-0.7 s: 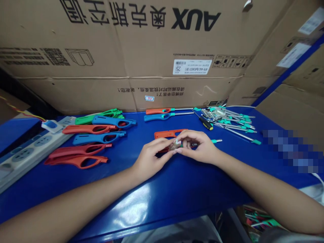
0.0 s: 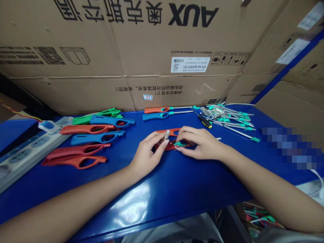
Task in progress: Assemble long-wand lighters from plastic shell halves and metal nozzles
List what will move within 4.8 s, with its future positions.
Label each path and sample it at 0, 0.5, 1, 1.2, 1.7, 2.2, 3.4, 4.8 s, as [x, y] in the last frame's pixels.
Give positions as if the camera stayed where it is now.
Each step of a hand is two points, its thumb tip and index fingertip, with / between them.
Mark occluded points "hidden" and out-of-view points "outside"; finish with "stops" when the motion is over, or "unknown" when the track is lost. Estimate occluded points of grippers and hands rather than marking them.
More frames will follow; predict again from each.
small clear gas tank: [165, 137] [162, 137] [165, 143] stops
left hand: [168, 142]/[172, 137] [164, 138]/[165, 134] [170, 144]/[171, 141] [171, 144]/[171, 142] [171, 144]/[171, 142] stops
right hand: [179, 148]/[178, 144] [178, 148]/[177, 149] [177, 144]/[178, 142] [178, 143]/[177, 142] [178, 142]/[178, 142] [177, 142]/[178, 142] [174, 140]/[177, 141] [173, 142]/[178, 143]

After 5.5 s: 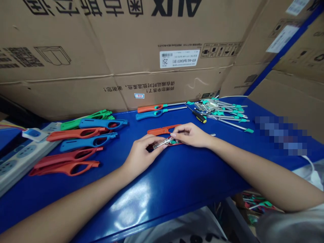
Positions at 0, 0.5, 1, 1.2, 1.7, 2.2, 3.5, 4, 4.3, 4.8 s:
left hand: [166, 145]/[167, 141] [164, 145]/[165, 139] [162, 145]/[164, 142] [162, 144]/[165, 141] [164, 148]/[166, 145] [165, 148]/[165, 147] [163, 150]/[163, 145] [165, 154]/[174, 145] [165, 154]/[174, 145] [164, 152]/[173, 145]
right hand: [170, 136]/[173, 140] [171, 136]/[171, 139] [172, 133]/[173, 137] [172, 134]/[172, 137] [174, 144]/[168, 144] [175, 148]/[167, 149] [178, 143]/[175, 142] [180, 143]/[178, 143] stops

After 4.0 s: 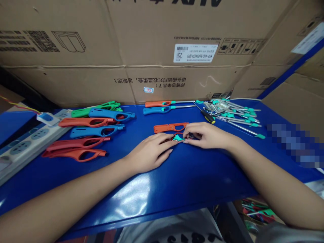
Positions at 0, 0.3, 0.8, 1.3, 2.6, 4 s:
orange-red lighter cover half: [171, 128] [171, 128] [171, 128] [171, 128] [171, 135] [173, 134]
left hand: [171, 151]/[179, 143] [170, 150]/[179, 143] [169, 148]/[178, 142] [167, 145]/[178, 142] [169, 142]/[170, 133] [165, 141]/[167, 135]
right hand: [186, 141]/[184, 141] [185, 140]/[184, 141] [185, 140]/[184, 140] [185, 139]/[183, 140] [182, 135]/[178, 126] [184, 137]/[183, 134]

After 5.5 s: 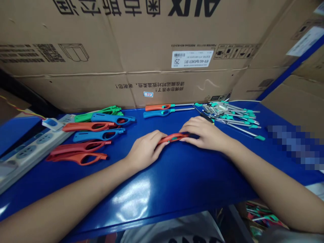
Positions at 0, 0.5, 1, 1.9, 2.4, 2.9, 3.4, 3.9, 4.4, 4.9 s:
red lighter body with metal wand: [175, 139] [170, 133] [173, 137] [169, 141] [169, 141] [168, 143] [176, 140] [176, 145] [174, 148] [161, 151]
orange-red lighter cover half: [171, 136] [167, 131] [170, 135] [167, 139] [167, 139] [167, 141] [172, 139] [173, 143] [174, 146] [167, 148]
black and yellow screwdriver: [205, 115] [205, 115] [205, 115] [205, 115] [205, 115] [205, 115] [205, 115] [206, 116] [194, 110] [127, 128]
blue lighter shell: [98, 136] [98, 136] [98, 136] [98, 136] [98, 136] [98, 136] [98, 136] [98, 136] [98, 136] [113, 141]
orange lighter shell: [89, 126] [89, 126] [89, 126] [89, 126] [89, 126] [89, 126] [89, 126] [89, 126] [89, 126] [81, 128]
left hand: [168, 144]/[168, 140] [163, 137]/[163, 134] [165, 141]/[166, 137] [163, 144]/[165, 141] [163, 144]/[164, 142] [163, 145]/[165, 142] [169, 145]/[169, 136] [167, 150]/[173, 141] [170, 151]/[173, 141] [119, 144]/[121, 137]
right hand: [183, 140]/[180, 134] [197, 126]/[195, 125] [186, 137]/[183, 135] [184, 139]/[182, 139] [183, 140]/[182, 139] [183, 141]/[182, 143] [187, 139]/[190, 136] [202, 121]/[205, 115] [193, 107]/[192, 105] [141, 121]/[145, 121]

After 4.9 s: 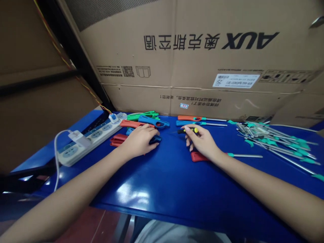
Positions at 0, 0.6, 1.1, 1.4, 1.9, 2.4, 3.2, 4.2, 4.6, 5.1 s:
red lighter body with metal wand: [204, 157] [204, 157] [204, 157] [204, 157] [204, 157] [204, 157] [204, 157] [218, 157] [214, 156] [212, 156]
orange-red lighter cover half: [200, 156] [200, 156] [200, 156] [200, 156] [200, 156] [200, 156] [200, 156] [211, 155] [208, 155] [207, 155]
black and yellow screwdriver: [187, 131] [178, 129] [175, 131] [190, 124] [229, 137] [223, 137] [223, 139] [241, 131] [231, 131] [231, 134]
blue lighter shell: [153, 139] [147, 140] [147, 140] [138, 139] stops
orange lighter shell: [135, 124] [135, 126] [136, 127] [141, 130] [148, 133] stops
tiny metal screw: hidden hidden hidden [162, 131] [189, 149] [188, 152] [188, 155] [205, 158] [201, 153] [201, 154]
left hand: [156, 143]/[159, 137] [149, 143]/[152, 141] [153, 144]/[153, 140] [160, 139]/[159, 135] [190, 151]/[190, 153] [188, 155]/[189, 155] [190, 159]/[190, 158] [206, 170]/[207, 152] [195, 162]/[202, 151] [197, 163]/[201, 153]
right hand: [184, 127]/[182, 128] [177, 128]/[174, 129] [173, 132]/[171, 131] [195, 117]/[189, 123] [227, 125]/[220, 134] [221, 127]/[216, 135] [221, 128]/[215, 137] [212, 140]/[225, 114] [211, 139]/[224, 118] [209, 145]/[225, 122]

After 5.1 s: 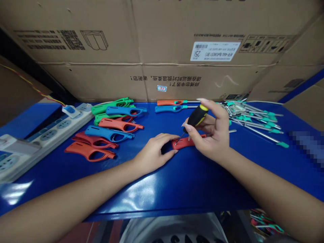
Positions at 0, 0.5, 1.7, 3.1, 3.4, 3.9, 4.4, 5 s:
black and yellow screwdriver: [196, 117] [192, 126] [180, 116] [180, 120] [182, 122] [181, 124] [184, 127] [182, 122]
tiny metal screw: [175, 144] [175, 144] [176, 143] [178, 141] [180, 140] stops
right hand: [184, 131]/[200, 102] [181, 139]/[191, 113] [179, 119]/[170, 98] [179, 115]/[164, 105] [179, 114]/[168, 104] [178, 124]/[164, 114] [174, 132]/[167, 117] [181, 120]/[164, 113]

